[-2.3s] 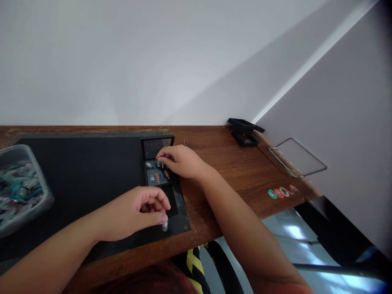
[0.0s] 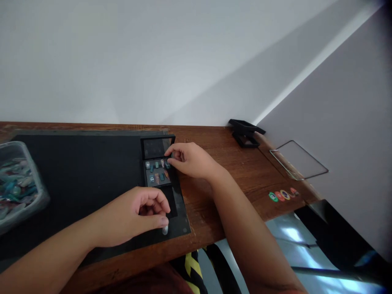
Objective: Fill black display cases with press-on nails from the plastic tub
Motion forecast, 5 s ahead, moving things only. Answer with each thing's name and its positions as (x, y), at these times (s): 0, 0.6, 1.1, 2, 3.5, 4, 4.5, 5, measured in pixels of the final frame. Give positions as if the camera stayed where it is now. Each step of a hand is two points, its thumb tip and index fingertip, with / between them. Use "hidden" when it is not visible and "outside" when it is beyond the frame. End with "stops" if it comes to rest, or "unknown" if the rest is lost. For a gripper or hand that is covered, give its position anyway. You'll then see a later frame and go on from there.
silvery press-on nail: (165, 229) (159, 182) (161, 177) (157, 170) (173, 170) (172, 171) (170, 172) (173, 170)
left hand: (172, 220)/(166, 215) (158, 174)/(151, 165) (150, 165)/(152, 164) (158, 170)/(153, 178) (142, 154)/(145, 172) (149, 177)/(141, 173) (151, 182)/(145, 178) (152, 183)/(146, 178)
right hand: (170, 161)/(166, 159) (164, 192)/(153, 176) (162, 193)/(158, 173) (156, 185)/(160, 170) (171, 182)/(176, 169) (172, 181)/(174, 169) (170, 182)/(171, 170) (174, 179)/(175, 168)

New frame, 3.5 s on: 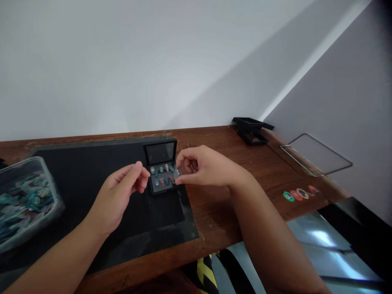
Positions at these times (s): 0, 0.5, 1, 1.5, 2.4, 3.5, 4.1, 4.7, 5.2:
left hand: (144, 161)/(148, 177) (153, 182)/(147, 179) (157, 187)/(150, 183) (157, 188)/(151, 184) (159, 186)/(155, 185) (159, 187)/(153, 182) stops
right hand: (175, 186)/(179, 173) (177, 185)/(178, 173) (175, 186)/(176, 174) (179, 183)/(179, 172) (173, 188)/(175, 177) (167, 174)/(166, 167) (167, 170)/(162, 172) (165, 170)/(159, 167) (174, 169)/(167, 168)

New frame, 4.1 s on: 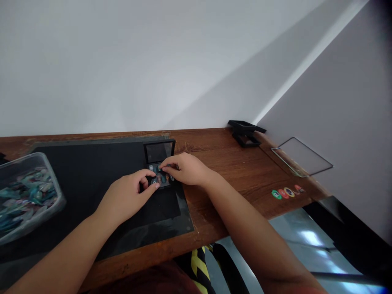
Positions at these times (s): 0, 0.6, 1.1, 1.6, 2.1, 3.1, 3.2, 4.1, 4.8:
black hinged display case with nails: (160, 166) (159, 165) (161, 166) (160, 166) (160, 167) (164, 168) (164, 170) (162, 176) (164, 176)
left hand: (157, 183)/(155, 178) (156, 183)/(153, 178) (155, 183)/(152, 178) (155, 184)/(153, 178) (155, 184)/(152, 178) (155, 186)/(150, 179) (156, 186)/(150, 181) (157, 184)/(144, 187) (160, 186)/(148, 188)
right hand: (165, 169)/(160, 170) (163, 168)/(157, 166) (172, 168)/(165, 166) (172, 170)/(167, 165) (171, 167)/(168, 163) (176, 137)/(175, 151) (175, 140)/(176, 152) (178, 180)/(179, 174) (181, 183)/(180, 175)

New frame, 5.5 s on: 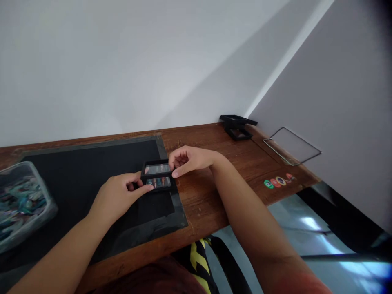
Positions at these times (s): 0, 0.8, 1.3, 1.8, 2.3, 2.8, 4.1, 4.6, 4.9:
black hinged display case with nails: (157, 175) (157, 175) (158, 175) (159, 178) (159, 178) (159, 178) (149, 166) outside outside
left hand: (152, 185)/(140, 190) (152, 183)/(144, 179) (151, 184)/(144, 178) (153, 196)/(141, 173) (153, 189)/(141, 167) (153, 189)/(141, 167) (148, 186)/(127, 162) unknown
right hand: (173, 179)/(173, 171) (173, 182)/(174, 174) (173, 183)/(174, 174) (173, 187)/(176, 180) (174, 190)/(175, 182) (174, 189)/(175, 182) (168, 144)/(173, 152) (164, 154)/(171, 158) (165, 154)/(171, 158)

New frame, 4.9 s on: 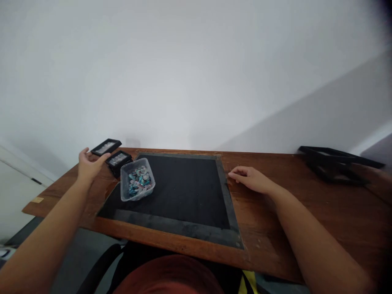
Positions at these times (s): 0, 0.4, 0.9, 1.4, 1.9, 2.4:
black hinged display case with nails: (106, 147) (115, 155) stops
left hand: (103, 150)/(93, 146) (111, 158)/(105, 154) (110, 158)/(106, 154) (112, 161)/(106, 156) (124, 170)/(105, 158) (112, 161)/(109, 156)

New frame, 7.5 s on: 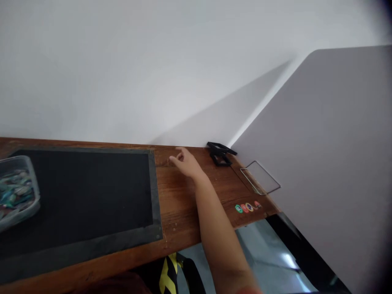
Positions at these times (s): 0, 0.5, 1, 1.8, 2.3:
empty black display case: (220, 160) (220, 157) (204, 157) (124, 179) (127, 185)
right hand: (172, 157)/(177, 150) (209, 153)/(218, 151) (195, 159)/(201, 157) (138, 185)/(145, 182) (135, 203)/(128, 163)

